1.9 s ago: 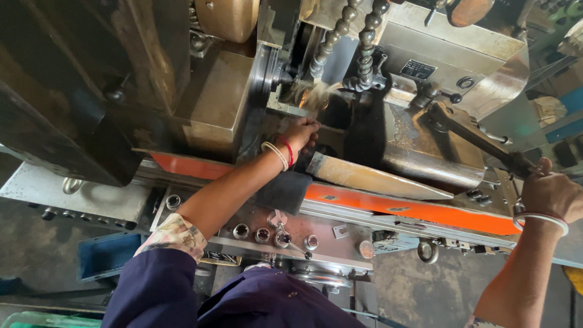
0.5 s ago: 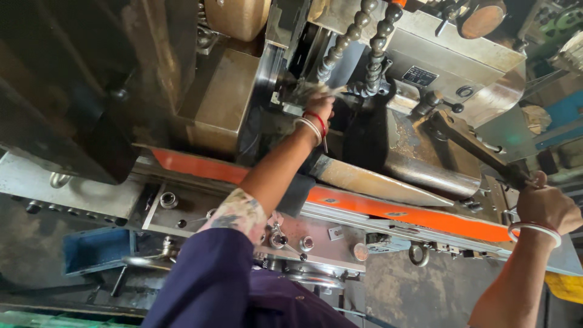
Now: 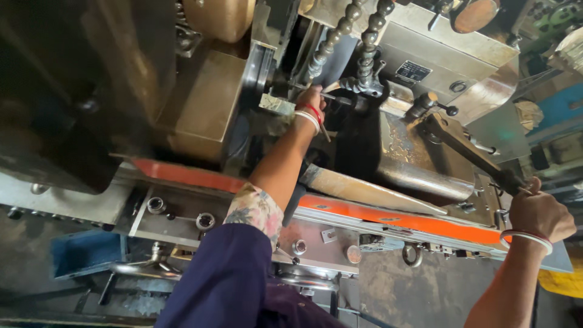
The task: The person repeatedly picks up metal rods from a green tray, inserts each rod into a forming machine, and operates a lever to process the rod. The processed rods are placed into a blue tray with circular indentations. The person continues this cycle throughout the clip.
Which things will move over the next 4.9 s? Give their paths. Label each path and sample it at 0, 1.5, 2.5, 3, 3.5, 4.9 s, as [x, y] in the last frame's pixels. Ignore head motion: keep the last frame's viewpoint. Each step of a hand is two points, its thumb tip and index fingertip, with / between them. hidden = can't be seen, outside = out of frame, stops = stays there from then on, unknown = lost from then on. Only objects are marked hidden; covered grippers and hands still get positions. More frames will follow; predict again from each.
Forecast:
long dark machine lever: [474, 155] [478, 159] [486, 155] [474, 158] [457, 146] hidden
steel rod: [332, 97] [324, 97] [314, 99] [322, 99] [336, 120] [14, 319]
steel rod: [324, 131] [319, 131] [316, 106] [321, 94] [323, 93] hidden
small metal rod clamp: hidden [293, 89] [292, 94] [289, 100] [301, 101] outside
left hand: [321, 80]/[320, 85] [302, 81]/[305, 87] [300, 84]/[302, 86] [299, 83]/[300, 82] [326, 92]/[327, 87] outside/[1, 314]
right hand: [537, 183]/[534, 208] [542, 193]/[538, 214] [549, 186]/[544, 202] [535, 197]/[540, 225] [441, 230]/[445, 226] [17, 311]/[40, 318]

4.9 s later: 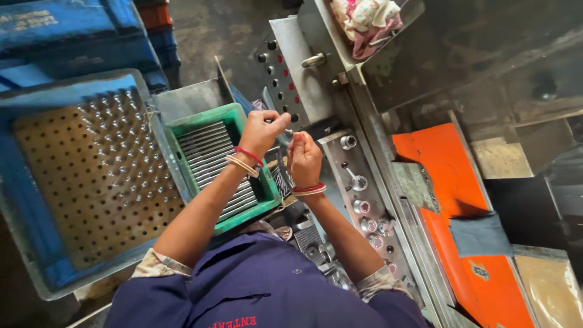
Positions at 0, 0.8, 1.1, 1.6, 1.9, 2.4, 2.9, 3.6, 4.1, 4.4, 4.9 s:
steel rod: [290, 135] [229, 174] [220, 181] [216, 178] [221, 187] hidden hidden hidden hidden hidden hidden
steel rod: hidden hidden hidden hidden hidden [186, 187] [241, 182] [265, 198] [254, 204] [250, 216] [238, 199]
small metal rod clamp: [271, 120] [134, 152] hidden hidden hidden [157, 177] [229, 158] [239, 177] [240, 180] [240, 191] [261, 143]
left hand: [290, 113]/[284, 125] [153, 143]/[152, 157] [168, 201]/[170, 202] [169, 192]/[168, 197] [175, 192]/[174, 197] [171, 179]/[162, 182] [226, 154]/[232, 161] [263, 173]/[255, 184] [260, 181]/[254, 191] [260, 194]/[253, 199] [258, 145]/[261, 153]
right hand: [298, 134]/[294, 147] [232, 176]/[229, 172] [223, 184]/[223, 184] [213, 185]/[214, 178] [224, 192]/[226, 187] [212, 198]/[216, 183] [250, 200]/[258, 202] [274, 216]/[274, 212] [254, 224]/[260, 220] [246, 238]/[260, 239] [293, 226]/[305, 241]

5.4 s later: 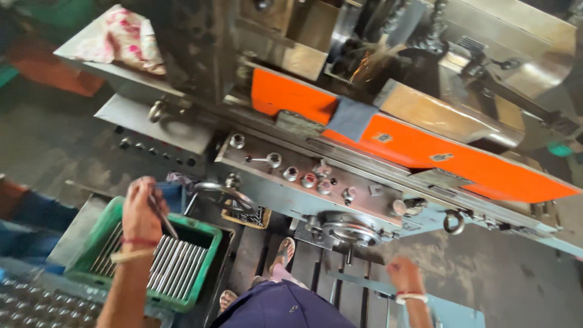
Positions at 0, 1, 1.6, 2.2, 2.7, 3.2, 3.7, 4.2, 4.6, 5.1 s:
long dark machine lever: [519, 100] [523, 115] [522, 113] [522, 113] [521, 116] [524, 119] [527, 119] [526, 120] [526, 121] [532, 117]
steel rod: hidden hidden hidden hidden [385, 57] [385, 57] [385, 57] [385, 57] [382, 57] [381, 73]
steel rod: [165, 219] [353, 108] hidden hidden [377, 97] [378, 91] [375, 93] [376, 93] [374, 93] [383, 88]
small metal rod clamp: hidden hidden hidden hidden hidden hidden [356, 54] [356, 54] [357, 53] [351, 71]
left hand: [144, 183]/[147, 184] [377, 68]/[375, 70] [378, 94]/[375, 96] [385, 71]/[382, 70] [387, 50]/[386, 57] [377, 44]/[378, 53] [376, 45]/[376, 54] [369, 43]/[376, 52] [364, 46]/[365, 57] [360, 58]/[368, 59]
right hand: [387, 265]/[389, 265] [582, 131]/[582, 159] outside/[582, 162] outside outside outside outside outside outside outside

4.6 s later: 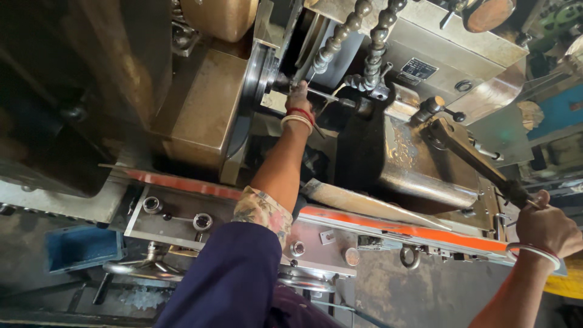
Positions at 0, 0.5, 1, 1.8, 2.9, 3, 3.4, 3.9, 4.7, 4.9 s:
steel rod: [322, 95] [322, 114] [326, 129] [318, 99] hidden hidden outside outside outside outside
steel rod: [319, 130] [328, 125] [329, 135] [322, 94] [277, 123] [277, 123] hidden hidden hidden hidden
small metal rod clamp: [294, 86] [290, 106] [298, 107] [287, 101] [51, 245] [15, 267] outside outside outside outside
left hand: [302, 77]/[306, 88] [298, 90]/[308, 91] [317, 119]/[315, 107] [300, 82]/[299, 81] [38, 213]/[39, 208] [20, 246]/[31, 246] outside/[18, 308] outside outside outside
right hand: [544, 200]/[541, 221] [548, 193]/[544, 214] [551, 188]/[539, 208] [537, 206]/[539, 232] [171, 241]/[166, 215] [158, 250]/[153, 231] [35, 296]/[47, 311] outside outside outside

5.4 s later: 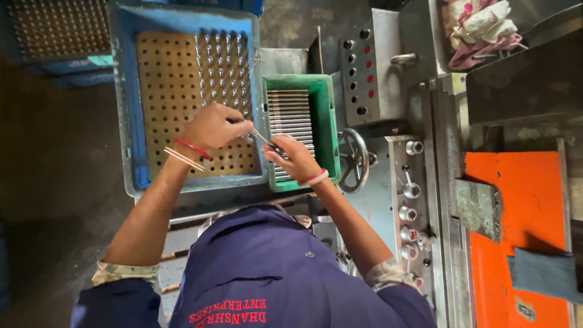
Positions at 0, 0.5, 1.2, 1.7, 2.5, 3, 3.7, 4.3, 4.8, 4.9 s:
steel rod: [261, 138] [296, 141] [324, 157] [325, 171] [281, 124] [331, 137] outside [516, 257] hidden hidden
small metal rod clamp: [234, 120] [290, 123] [309, 137] [319, 143] hidden hidden outside hidden hidden hidden
left hand: [248, 126]/[239, 133] [290, 119]/[295, 125] [330, 138]/[322, 150] [347, 146]/[332, 159] [297, 154]/[301, 154] [297, 157]/[310, 143] outside outside/[578, 262] [554, 273]/[548, 270] [553, 272]/[547, 268]
right hand: [268, 153]/[269, 145] [304, 159]/[311, 160] [334, 174]/[335, 168] [333, 179]/[336, 202] [370, 277]/[359, 293] [364, 300]/[356, 309] outside outside outside outside

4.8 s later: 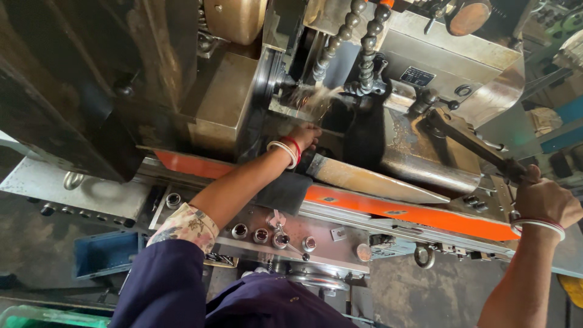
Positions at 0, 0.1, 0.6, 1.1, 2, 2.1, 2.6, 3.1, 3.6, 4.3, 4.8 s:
long dark machine lever: [476, 145] [476, 145] [478, 146] [477, 145] [481, 150] [481, 151] [482, 152] [485, 153] [489, 150] [487, 152] [479, 152]
steel rod: hidden hidden hidden hidden [333, 99] [333, 99] [333, 99] [329, 97] [329, 114] [327, 102] [327, 105]
steel rod: hidden hidden hidden [322, 143] [329, 130] [330, 129] [328, 132] [329, 131] [338, 128] [325, 97] [326, 96]
small metal rod clamp: hidden hidden hidden hidden hidden hidden [301, 91] [304, 90] [305, 111] [297, 102] [296, 102]
left hand: [324, 128]/[323, 129] [323, 128]/[322, 129] [325, 131]/[322, 131] [331, 94]/[331, 95] [321, 79]/[324, 87] [319, 76]/[322, 84] [320, 82]/[325, 91] [308, 77]/[314, 83] [318, 98]/[324, 97] [307, 85]/[307, 84] [306, 84]/[314, 82]
right hand: [534, 169]/[536, 193] [534, 169]/[537, 193] [536, 168]/[538, 194] [538, 170]/[540, 195] [543, 177]/[542, 203] [544, 180]/[543, 205] [546, 185]/[547, 207] [542, 187]/[545, 208] [550, 180]/[553, 197] [544, 179]/[550, 205] [539, 186]/[539, 205]

